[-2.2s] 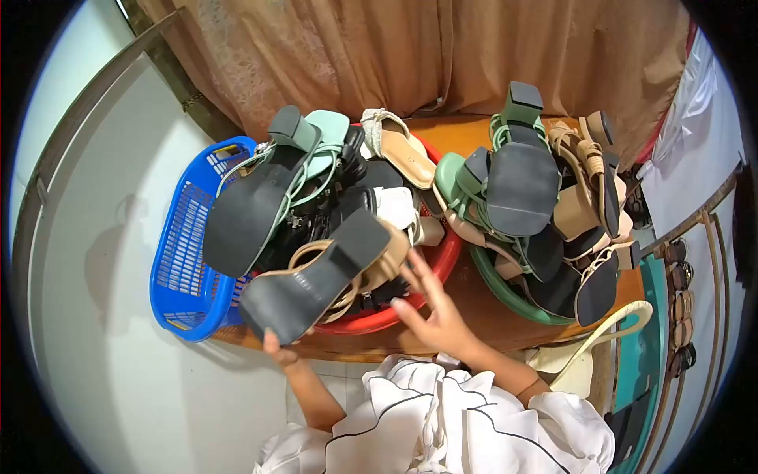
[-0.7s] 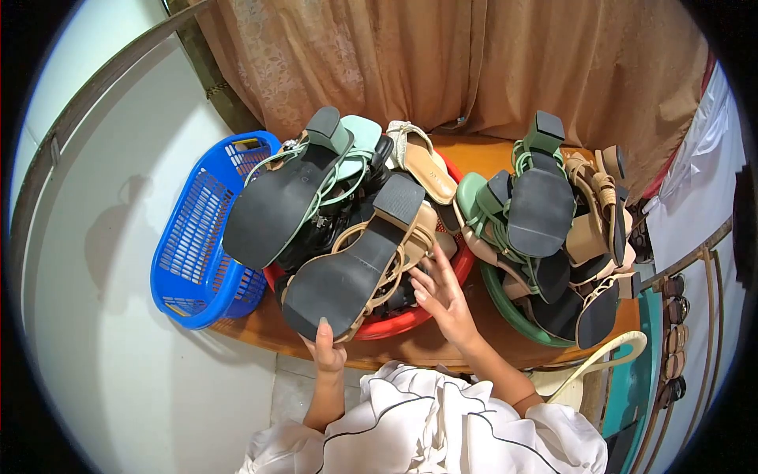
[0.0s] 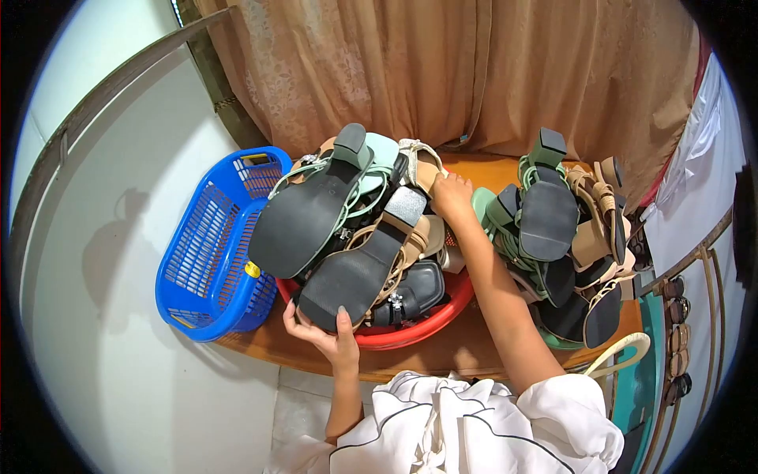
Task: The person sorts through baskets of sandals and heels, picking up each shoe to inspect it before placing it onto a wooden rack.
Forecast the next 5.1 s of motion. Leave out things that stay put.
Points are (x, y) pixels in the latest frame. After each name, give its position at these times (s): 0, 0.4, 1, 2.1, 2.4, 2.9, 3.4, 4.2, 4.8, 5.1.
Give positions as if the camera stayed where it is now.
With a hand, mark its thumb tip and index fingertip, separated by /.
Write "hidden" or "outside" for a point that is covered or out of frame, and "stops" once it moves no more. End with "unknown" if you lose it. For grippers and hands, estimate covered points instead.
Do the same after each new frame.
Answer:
white flat sandal with tan insole: (424, 168) (424, 167) (469, 155) (661, 420) (671, 425) (677, 409) (671, 411) stops
left hand: (340, 308)/(291, 301) (342, 315)/(313, 297) (353, 333)/(301, 312) (650, 406)/(668, 383) (649, 420)/(667, 400) (653, 406)/(669, 385) (660, 387)/(673, 362) (532, 305)/(524, 285) (450, 152)/(426, 156) (425, 147)/(434, 156)
right hand: (438, 197)/(444, 179) (426, 184)/(445, 168) (479, 196)/(467, 176) (640, 427)/(649, 433) (660, 426)/(666, 432) (672, 411)/(675, 415) (683, 394)/(687, 394) (593, 329)/(609, 311) (584, 334)/(600, 314) (588, 333)/(603, 314)

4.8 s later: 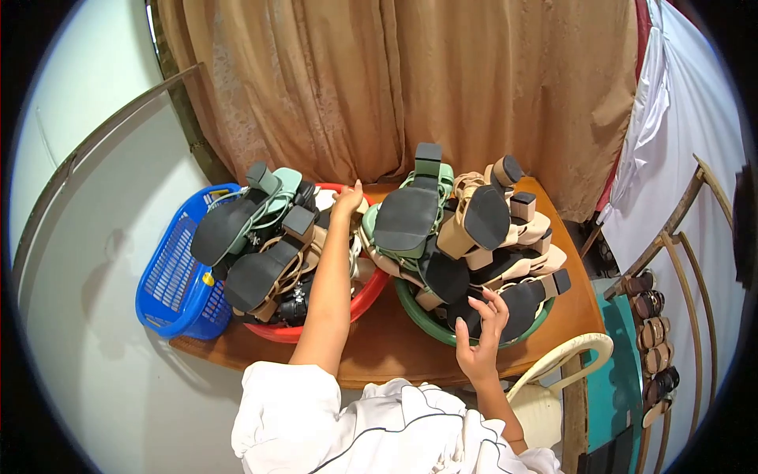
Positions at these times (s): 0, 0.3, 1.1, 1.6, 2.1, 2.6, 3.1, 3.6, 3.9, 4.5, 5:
beige slide sandal with round buckle: (356, 206) (354, 200) (501, 121) (677, 272) (656, 399) (646, 430) (664, 409) (663, 422) (660, 428) stops
left hand: (359, 179)/(345, 185) (336, 176)/(350, 183) (404, 76)/(451, 37) (673, 327)/(700, 266) (672, 413)/(687, 396) (653, 448)/(660, 444) (659, 411)/(661, 409) (655, 412)/(656, 411) (652, 414)/(654, 414) (649, 409)/(650, 408) (630, 348)/(632, 330)
right hand: (462, 323)/(472, 301) (468, 323)/(480, 302) (502, 327)/(517, 306) (642, 374)/(666, 359) (633, 436)/(636, 431) (628, 455)/(625, 451) (659, 418)/(655, 417) (656, 432)/(652, 430) (653, 436)/(650, 435) (649, 438)/(647, 449) (627, 349)/(649, 342)

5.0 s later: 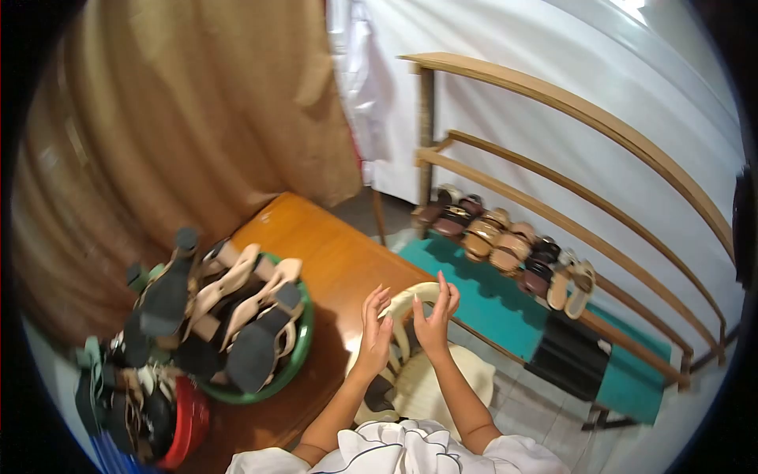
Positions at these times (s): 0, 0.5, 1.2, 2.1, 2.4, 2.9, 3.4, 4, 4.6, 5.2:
pair of mint green strappy heels: (91, 385) (91, 385) (91, 385) (91, 385) (90, 389) (90, 389) (91, 388) (79, 374) (102, 329) (85, 311)
left hand: (390, 316)/(386, 292) (216, 386)/(197, 364) (145, 410)/(129, 403) unknown
right hand: (418, 300)/(442, 276) (252, 353)/(250, 322) (223, 377)/(217, 350) (186, 429)/(170, 403) (180, 432)/(163, 406) (187, 443)/(167, 417) (192, 440)/(171, 415) (192, 441)/(173, 416) (185, 427)/(170, 402) (106, 369)/(99, 337)

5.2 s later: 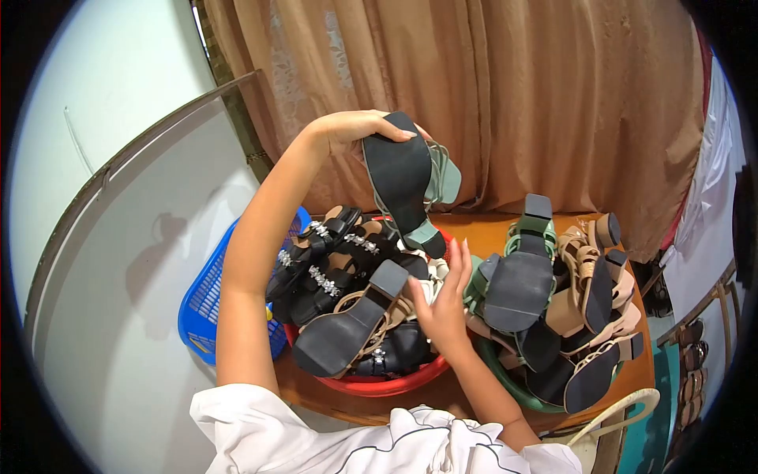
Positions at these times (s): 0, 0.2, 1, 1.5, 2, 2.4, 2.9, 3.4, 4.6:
pair of mint green strappy heels: (410, 180) (388, 195) (378, 189) (429, 197) (429, 197) (426, 200) (421, 217) (423, 216) (420, 222)
left hand: (410, 141)/(421, 142) (384, 152)/(397, 151) (365, 152)/(360, 152) (433, 160)/(429, 169) (434, 164)/(431, 173) (431, 169)/(427, 180) (425, 190)/(420, 195) (423, 195)/(414, 185) (354, 375)/(285, 351)
right hand: (416, 280)/(454, 243) (400, 269)/(420, 235) (419, 246)/(432, 218) (443, 255)/(450, 218) (434, 239)/(437, 213) (435, 241)/(436, 217) (424, 258)/(427, 236) (422, 258)/(422, 232) (396, 281)/(395, 282)

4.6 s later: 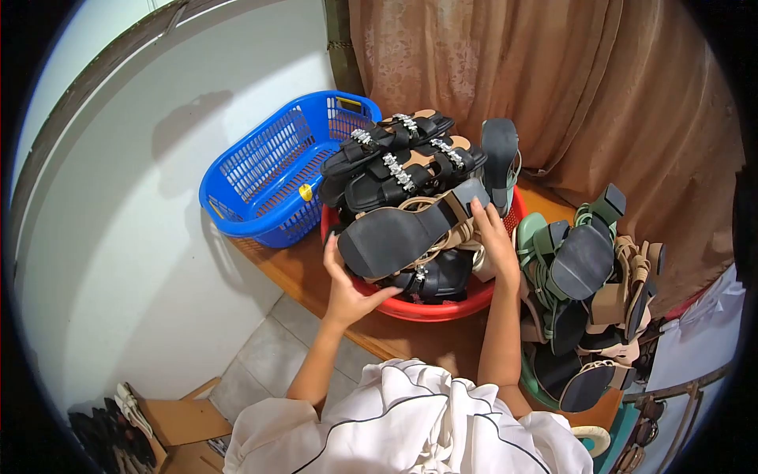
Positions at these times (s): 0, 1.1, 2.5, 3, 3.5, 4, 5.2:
pair of tan strappy block heels: (412, 231) (418, 245) (438, 219) (427, 258) (539, 320) (615, 455) outside
left hand: (394, 285)/(330, 234) (390, 284)/(348, 257) (407, 259)/(365, 223) (408, 300)/(345, 288) (438, 305)/(445, 269) (573, 460)/(599, 444) unknown
right hand: (476, 202)/(467, 205) (479, 220)/(479, 216) (520, 198)/(513, 190) (508, 265)/(527, 226) (584, 412)/(608, 340) unknown

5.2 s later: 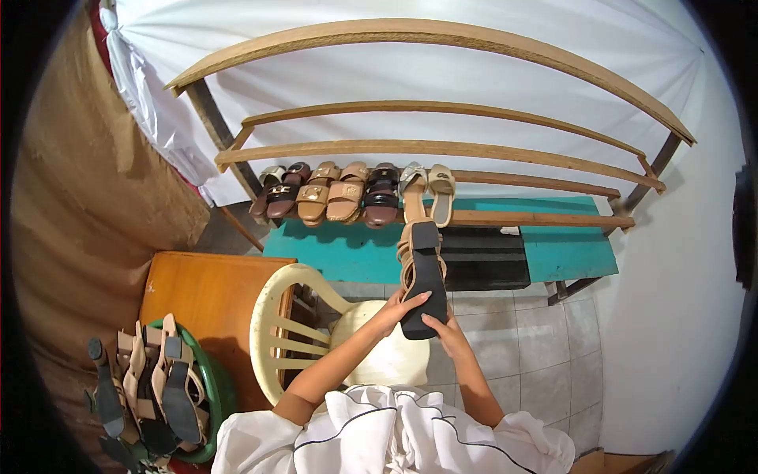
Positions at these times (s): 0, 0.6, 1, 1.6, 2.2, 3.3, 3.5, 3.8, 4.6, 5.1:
pair of tan strappy block heels: (422, 275) (471, 209) (475, 191) (475, 192) (458, 192) stops
left hand: (429, 294)/(423, 286) (436, 236)/(418, 238) (413, 240)/(397, 242) (400, 250)/(389, 252) (251, 331)/(236, 313) (117, 454)/(122, 457) (121, 446)/(107, 438) (123, 443)/(120, 435) (108, 443)/(103, 433) unknown
right hand: (425, 317)/(431, 296) (478, 224)/(476, 224) (481, 188)/(482, 196) (485, 191)/(495, 196) (263, 330)/(269, 299) outside outside outside outside outside

